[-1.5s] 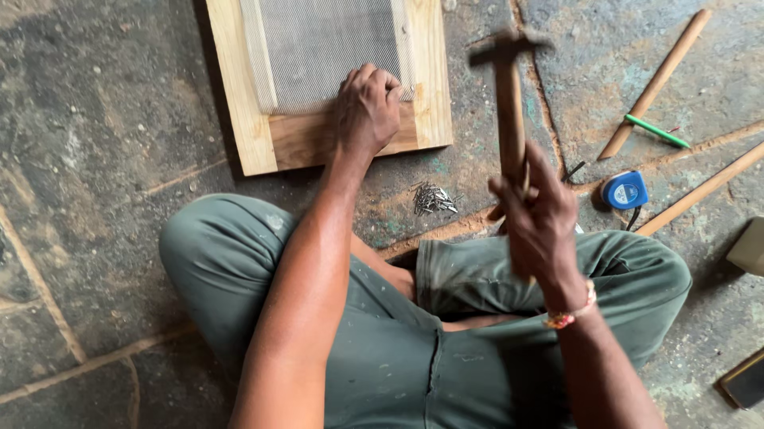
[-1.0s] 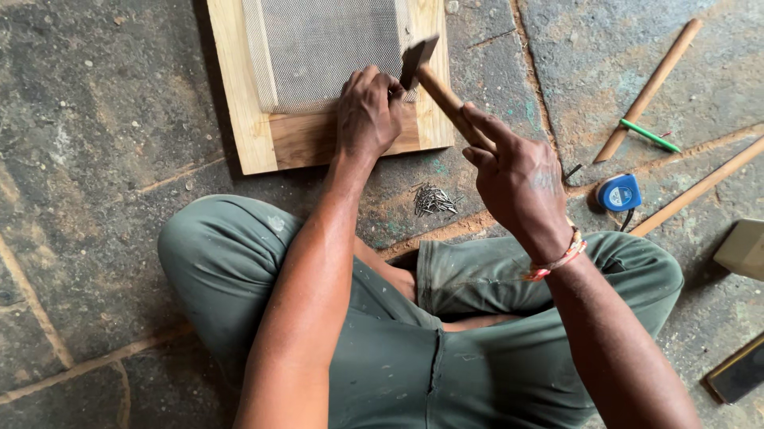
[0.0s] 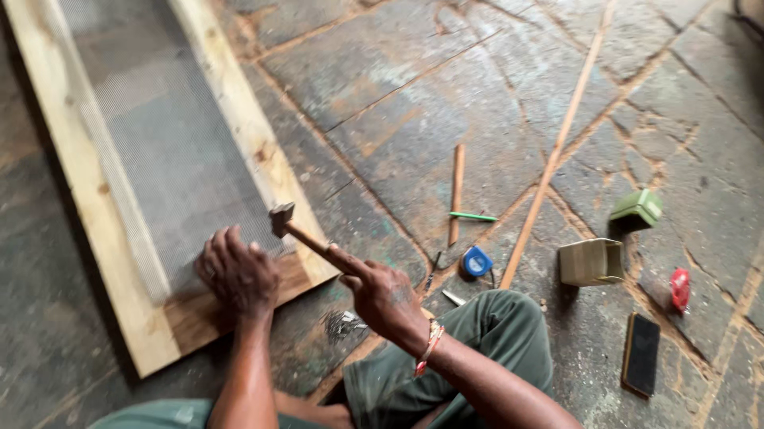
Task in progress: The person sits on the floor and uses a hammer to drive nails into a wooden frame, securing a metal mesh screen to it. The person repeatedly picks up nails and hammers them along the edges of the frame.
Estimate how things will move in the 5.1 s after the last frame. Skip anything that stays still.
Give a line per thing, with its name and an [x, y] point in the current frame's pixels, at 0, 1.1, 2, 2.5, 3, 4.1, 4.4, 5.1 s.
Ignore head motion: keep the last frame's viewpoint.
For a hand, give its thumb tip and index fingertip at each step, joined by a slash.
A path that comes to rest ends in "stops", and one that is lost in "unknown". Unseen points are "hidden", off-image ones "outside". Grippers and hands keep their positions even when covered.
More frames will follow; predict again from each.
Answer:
hammer with wooden handle: [320, 248] [318, 232] [317, 240] [339, 258] [361, 247] [384, 243] stops
left hand: [251, 238]/[233, 224] [266, 250]/[243, 228] [264, 248]/[243, 227] [261, 250]/[239, 230] [258, 244]/[246, 231] [315, 317]/[319, 309] [305, 315]/[324, 305] [302, 288]/[306, 287]
right hand: [347, 280]/[335, 249] [349, 258]/[330, 234] [341, 246]/[324, 234] [360, 289]/[345, 268] [371, 272]/[372, 242] [384, 254]/[382, 235] stops

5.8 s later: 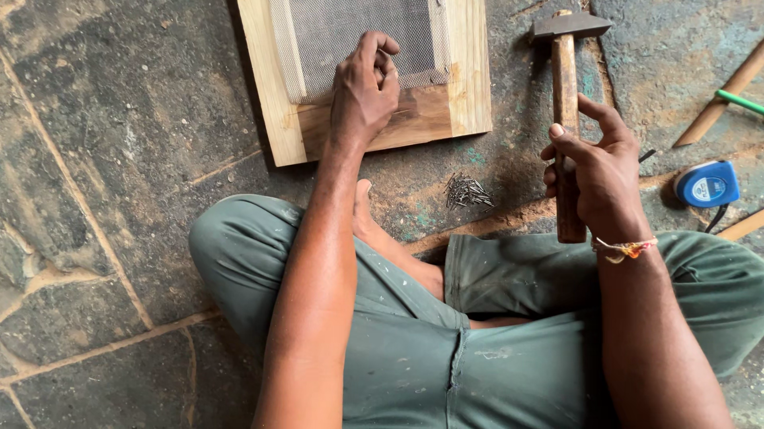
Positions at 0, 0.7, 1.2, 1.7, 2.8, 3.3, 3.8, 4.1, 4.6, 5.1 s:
hammer with wooden handle: [566, 107] [559, 93] [445, 40] [462, 55] hidden [499, 84] [499, 101] [498, 90] [519, 93] [518, 96]
small metal nail: [384, 57] hidden hidden hidden hidden [393, 80] hidden hidden hidden hidden
left hand: [384, 67]/[389, 53] [391, 76]/[379, 48] [385, 83]/[364, 54] [390, 82]/[386, 78] [396, 83]/[390, 78] [401, 80]/[396, 79] [397, 83]/[396, 88] [406, 78]/[400, 85] [425, 69]/[412, 77] [426, 72]/[415, 71]
right hand: [553, 129]/[569, 99] [550, 116]/[564, 68] [470, 65]/[456, 37] [483, 75]/[473, 46] unknown

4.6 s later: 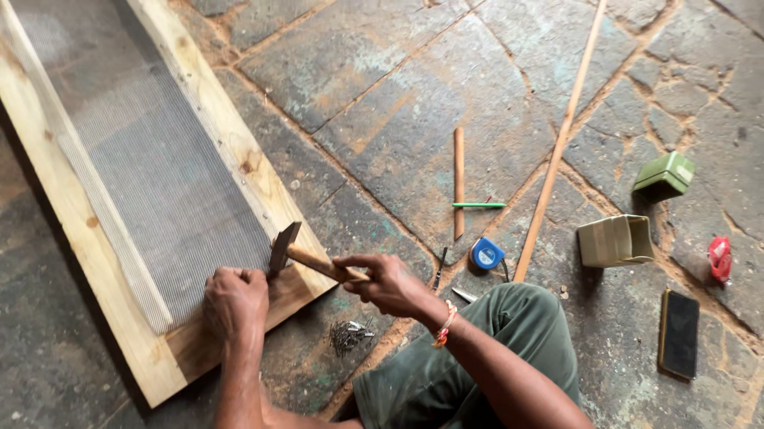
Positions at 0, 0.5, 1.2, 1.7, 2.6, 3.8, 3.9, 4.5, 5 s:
hammer with wooden handle: [325, 266] [325, 267] [329, 278] [320, 284] [304, 294] [300, 283] [299, 282] [281, 294] [284, 287]
left hand: [250, 270]/[241, 280] [251, 273]/[242, 275] [245, 284]/[236, 286] [246, 289]/[241, 290] [248, 290]/[238, 288] [162, 311]/[130, 308] [172, 312]/[148, 319] [178, 310]/[158, 326] [178, 307]/[161, 324]
right hand: [345, 285]/[337, 261] [346, 289]/[338, 264] [349, 296]/[337, 270] [340, 305]/[329, 275] [327, 311]/[307, 290] [323, 310]/[311, 282] [321, 308]/[310, 280] [304, 316]/[291, 297] [308, 300]/[296, 275]

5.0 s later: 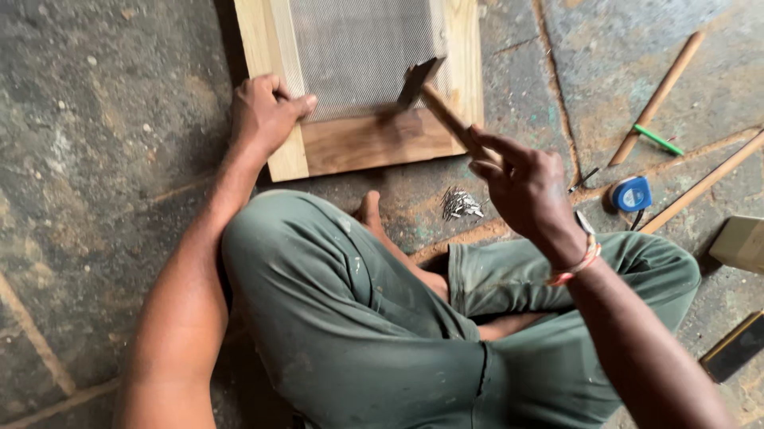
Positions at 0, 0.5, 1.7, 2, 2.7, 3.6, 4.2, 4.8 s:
hammer with wooden handle: [458, 126] [471, 102] [460, 129] [472, 131] [546, 152] [529, 147] stops
wooden frame with mesh screen: [362, 74] [362, 74] [362, 74] [362, 74] [374, 66] [428, 55] stops
left hand: [311, 102]/[289, 111] [312, 100]/[291, 109] [310, 99]/[286, 108] [309, 103]/[284, 111] [338, 73]/[293, 81] [437, 118]/[419, 102] [494, 192]/[486, 191] [443, 84]/[434, 95]
right hand: [485, 151]/[488, 118] [497, 137]/[492, 109] [477, 165]/[479, 138] [482, 163]/[482, 140] [559, 166]/[568, 150] [473, 194]/[482, 189] [500, 203]/[511, 202] [534, 145]/[549, 136]

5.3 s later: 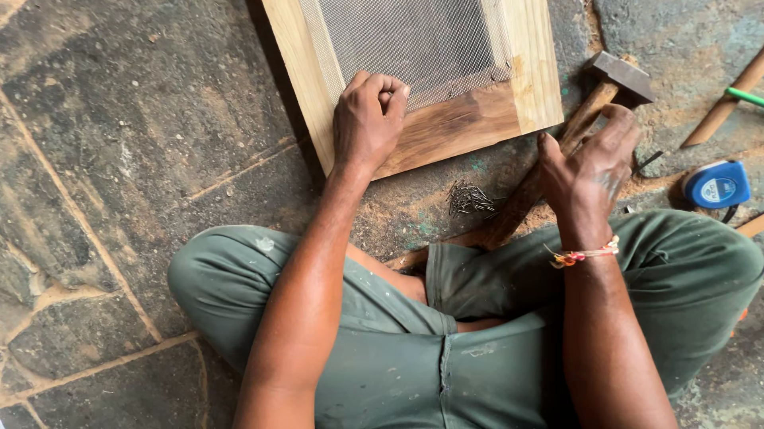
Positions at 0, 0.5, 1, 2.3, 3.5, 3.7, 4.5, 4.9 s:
hammer with wooden handle: [567, 141] [566, 143] [566, 144] [497, 96] [488, 139] [486, 140] [455, 136] [461, 116]
left hand: [405, 90]/[396, 97] [403, 94]/[398, 99] [403, 98]/[396, 103] [402, 112]/[397, 117] [408, 113]/[396, 110] [371, 97]/[358, 94] [324, 74]/[309, 90] [326, 76]/[313, 92]
right hand: [549, 139]/[618, 111] [546, 148]/[582, 131] [556, 145]/[586, 128] [471, 99]/[456, 71] [472, 147]/[463, 111] [470, 144]/[467, 105] [443, 143]/[427, 115] [442, 137]/[434, 109]

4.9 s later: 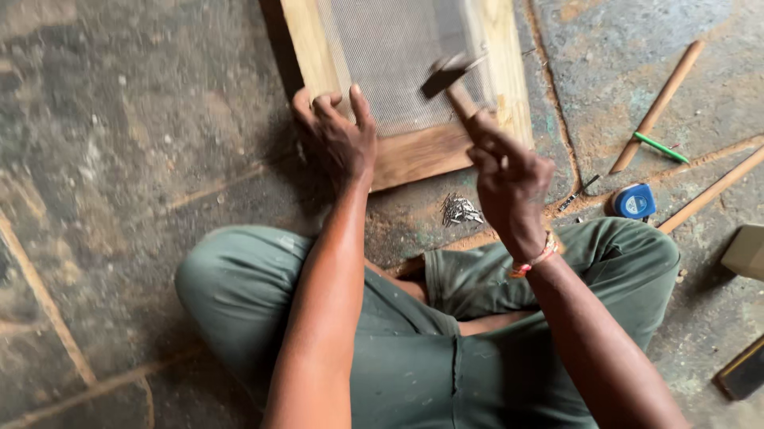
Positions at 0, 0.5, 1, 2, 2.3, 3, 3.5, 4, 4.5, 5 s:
hammer with wooden handle: [483, 133] [492, 115] [481, 123] [483, 150] [477, 161] [573, 151] [572, 148] [569, 146] [574, 149] [578, 154]
left hand: [356, 86]/[337, 101] [360, 86]/[335, 98] [359, 85]/[336, 95] [355, 88]/[331, 97] [353, 93]/[330, 102] [441, 179]/[453, 181] [456, 191]/[457, 189] [396, 108]/[391, 101] [381, 107]/[383, 99] [381, 106]/[380, 94]
right hand: [477, 151]/[475, 125] [483, 139]/[487, 108] [468, 144]/[468, 117] [471, 160]/[468, 140] [474, 169]/[456, 149] [578, 131]/[580, 111] [576, 127]/[579, 111] [574, 120]/[579, 105] [575, 117]/[582, 104] [582, 118]/[588, 104]

